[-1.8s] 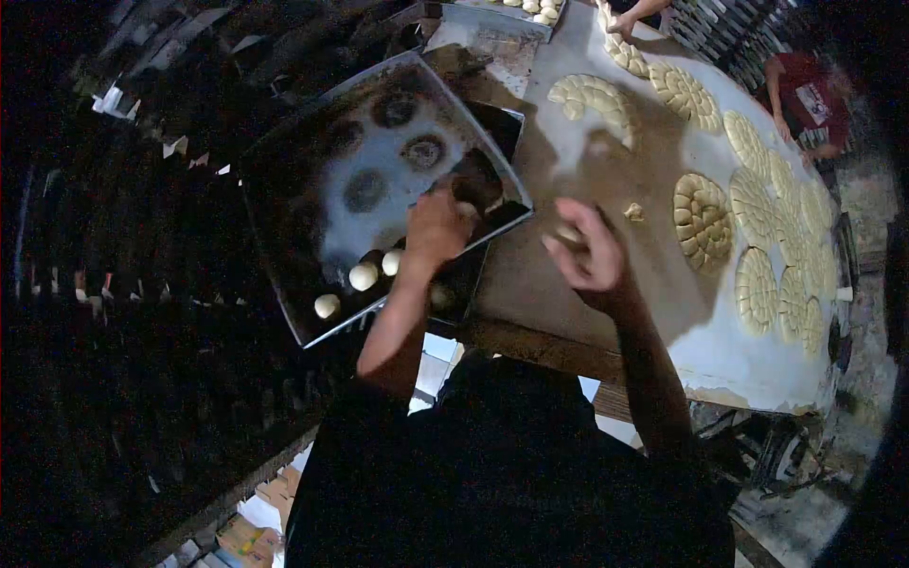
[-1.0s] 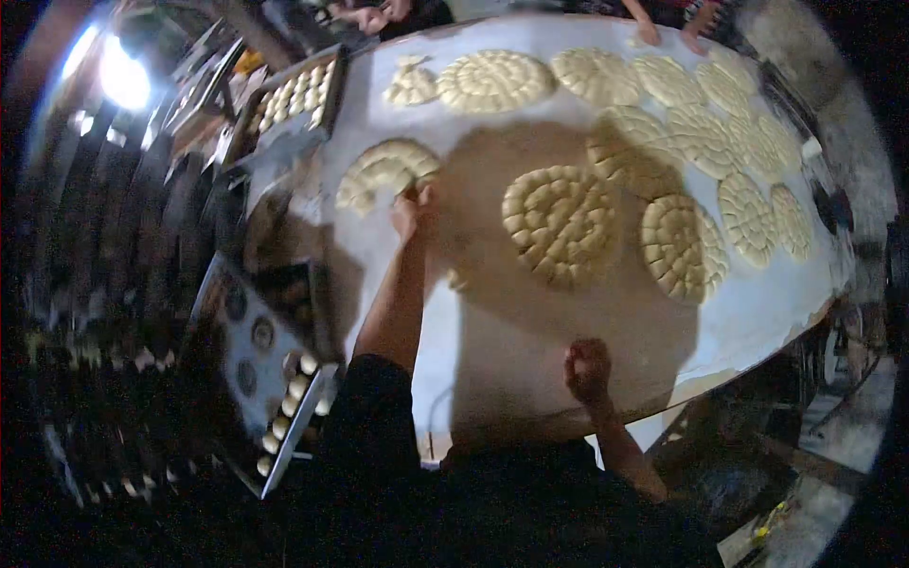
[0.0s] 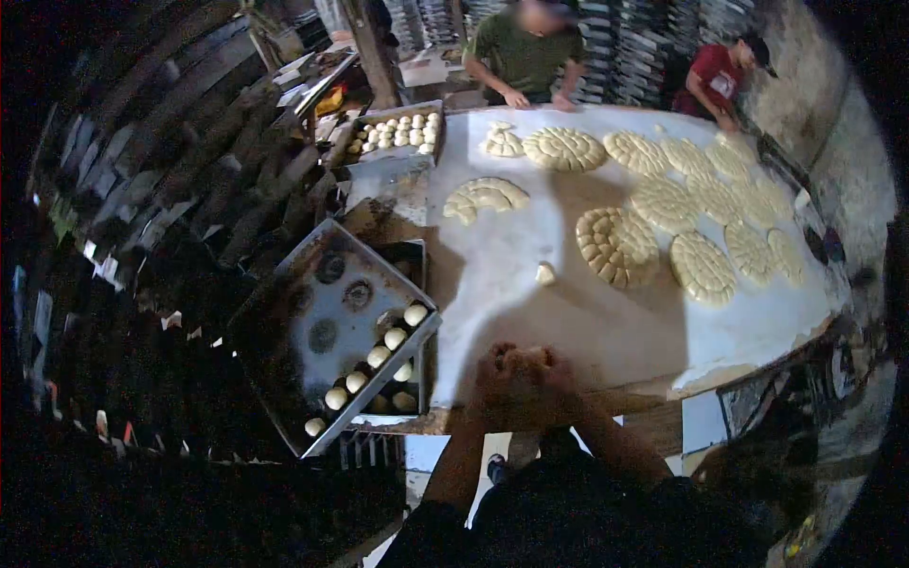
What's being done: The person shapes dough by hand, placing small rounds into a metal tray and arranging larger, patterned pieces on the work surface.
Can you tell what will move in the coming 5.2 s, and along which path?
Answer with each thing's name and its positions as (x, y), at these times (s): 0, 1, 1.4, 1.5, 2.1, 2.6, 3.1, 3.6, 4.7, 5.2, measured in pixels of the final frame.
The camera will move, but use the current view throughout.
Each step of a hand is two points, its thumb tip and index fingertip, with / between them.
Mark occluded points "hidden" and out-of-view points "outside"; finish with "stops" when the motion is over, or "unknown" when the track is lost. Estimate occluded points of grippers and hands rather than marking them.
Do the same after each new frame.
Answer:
small dough scrap: (545, 274) (545, 274) (541, 282) (557, 295) (543, 280) (532, 270) stops
dough ball: (511, 364) (485, 320) (530, 315) (559, 289) (603, 325) (533, 359) (525, 397) (483, 344) (496, 324) (294, 400)
dough ball: (537, 361) (606, 324) (562, 296) (579, 298) (627, 324) (580, 347) (577, 369) (620, 342) (576, 301) (444, 348)
left hand: (514, 354)/(509, 347) (512, 321)/(505, 312) (551, 303)/(534, 298) (573, 278)/(561, 275) (616, 321)/(614, 322) (556, 354)/(552, 353) (545, 392)/(541, 380) (511, 339)/(500, 335) (518, 326)/(512, 317) (321, 396)/(317, 387)
right hand: (533, 360)/(541, 352) (596, 320)/(596, 314) (556, 280)/(558, 281) (573, 278)/(573, 280) (621, 302)/(625, 310) (561, 350)/(565, 345) (558, 367)/(562, 352) (611, 341)/(614, 334) (563, 295)/(565, 294) (433, 346)/(428, 340)

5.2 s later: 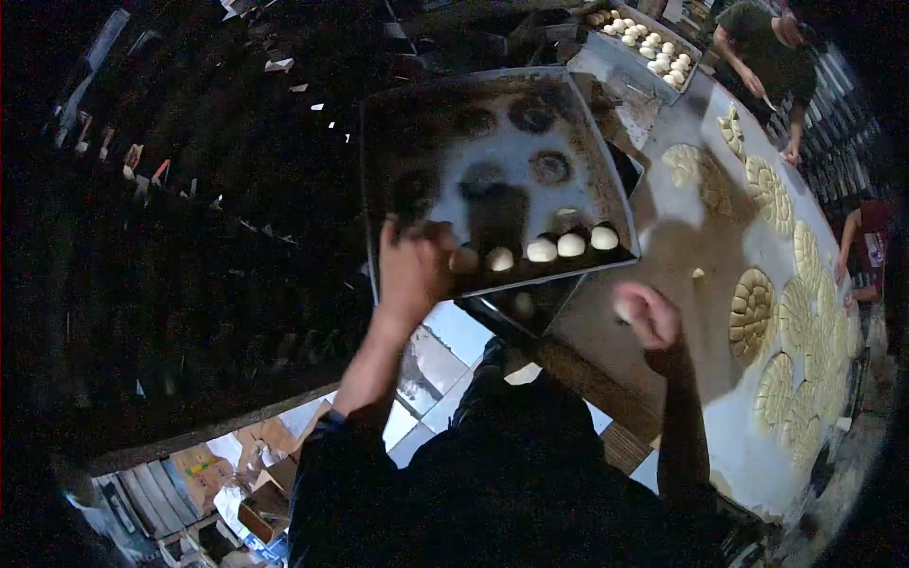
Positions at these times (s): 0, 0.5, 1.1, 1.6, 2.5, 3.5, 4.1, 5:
dough ball: (626, 308) (441, 237) stops
dough ball: hidden hidden (667, 152) (655, 235) (641, 309) (635, 282) (493, 233) (488, 235)
dough ball: hidden hidden hidden hidden (702, 403) (707, 345) (639, 308) (528, 224)
left hand: (462, 263)/(462, 248) (549, 301)/(549, 271) (684, 164)/(667, 158) (664, 240)/(651, 234) (656, 334)/(659, 320) (653, 300)/(655, 289) (529, 249)/(532, 233) (688, 185)/(679, 173)
right hand: (632, 309)/(626, 294) (605, 272)/(614, 263) (719, 389)/(718, 392) (729, 372)/(726, 376) (703, 394)/(710, 395) (715, 334)/(718, 334) (640, 303)/(635, 293) (708, 397)/(708, 400)

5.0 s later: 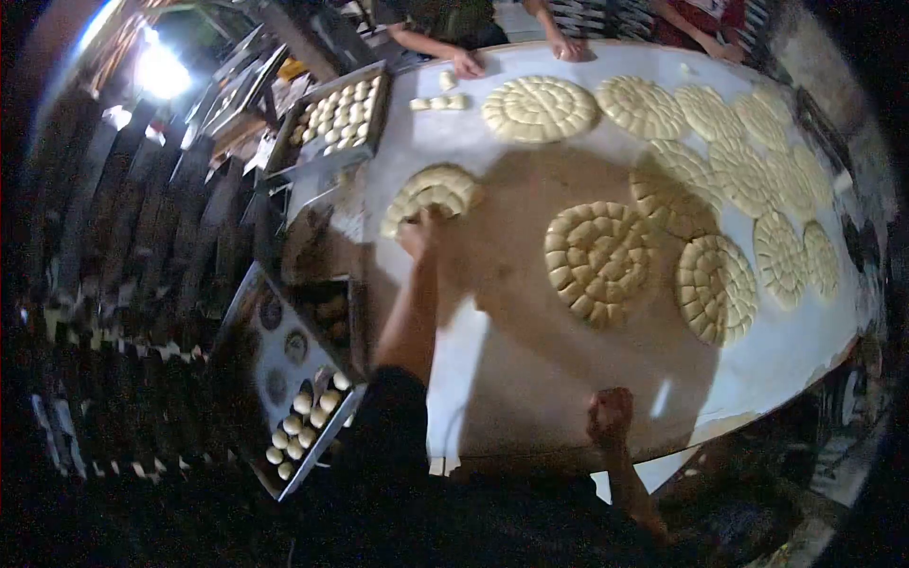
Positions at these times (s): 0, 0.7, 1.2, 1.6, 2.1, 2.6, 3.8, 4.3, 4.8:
dough ball: (419, 220) (413, 362) (421, 421) (471, 375) (475, 365) (459, 364) (311, 384) stops
dough ball: (430, 214) (579, 383) (556, 400) (549, 375) (538, 371) (545, 358) (322, 360) stops
dough ball: hidden hidden hidden hidden hidden hidden (439, 212) (436, 255) (451, 423)
dough ball: hidden hidden hidden hidden hidden hidden (452, 213) (443, 251) (482, 428)
left hand: (426, 218)/(414, 215) (416, 356)/(414, 346) (431, 423)/(429, 416) (492, 372)/(481, 364) (492, 366)/(488, 356) (466, 371)/(466, 361) (453, 264)/(437, 251) (448, 243)/(432, 251) (452, 425)/(455, 408)
right hand: (589, 399)/(595, 400) (553, 392)/(557, 387) (545, 412)/(553, 405) (538, 385)/(549, 374) (531, 373)/(535, 364) (520, 357)/(527, 356) (549, 405)/(555, 404) (596, 380)/(604, 377) (474, 430)/(484, 416)

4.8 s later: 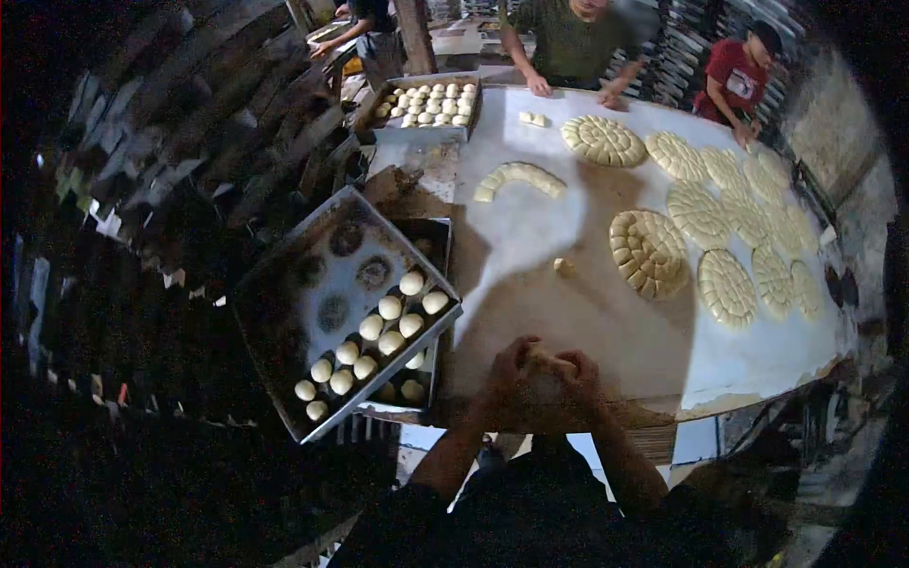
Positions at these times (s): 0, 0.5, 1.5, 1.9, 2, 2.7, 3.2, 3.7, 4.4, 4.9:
dough ball: (537, 356) (501, 348) (488, 321) (485, 386) (429, 331) (371, 286) stops
dough ball: (561, 366) (639, 364) (616, 313) (625, 352) (603, 337) (390, 269) stops
dough ball: hidden hidden hidden hidden hidden (484, 184) (486, 206) (550, 340) (526, 319) (519, 310)
dough ball: hidden hidden hidden hidden hidden (490, 172) (488, 191) (566, 341) (626, 332) (610, 310)
left hand: (539, 357)/(539, 345) (531, 358)/(524, 344) (505, 326)/(504, 314) (503, 380)/(502, 363) (447, 339)/(446, 319) (483, 213)/(473, 186) (493, 214)/(481, 209) (551, 340)/(550, 332) (551, 321)/(539, 314) (532, 314)/(530, 311)
right hand: (556, 365)/(560, 358) (627, 362)/(635, 352) (605, 306)/(609, 303) (602, 345)/(605, 347) (578, 329)/(582, 334) (569, 334)/(574, 331) (647, 340)/(649, 345) (567, 340)/(567, 334) (612, 332)/(619, 325) (597, 317)/(598, 308)

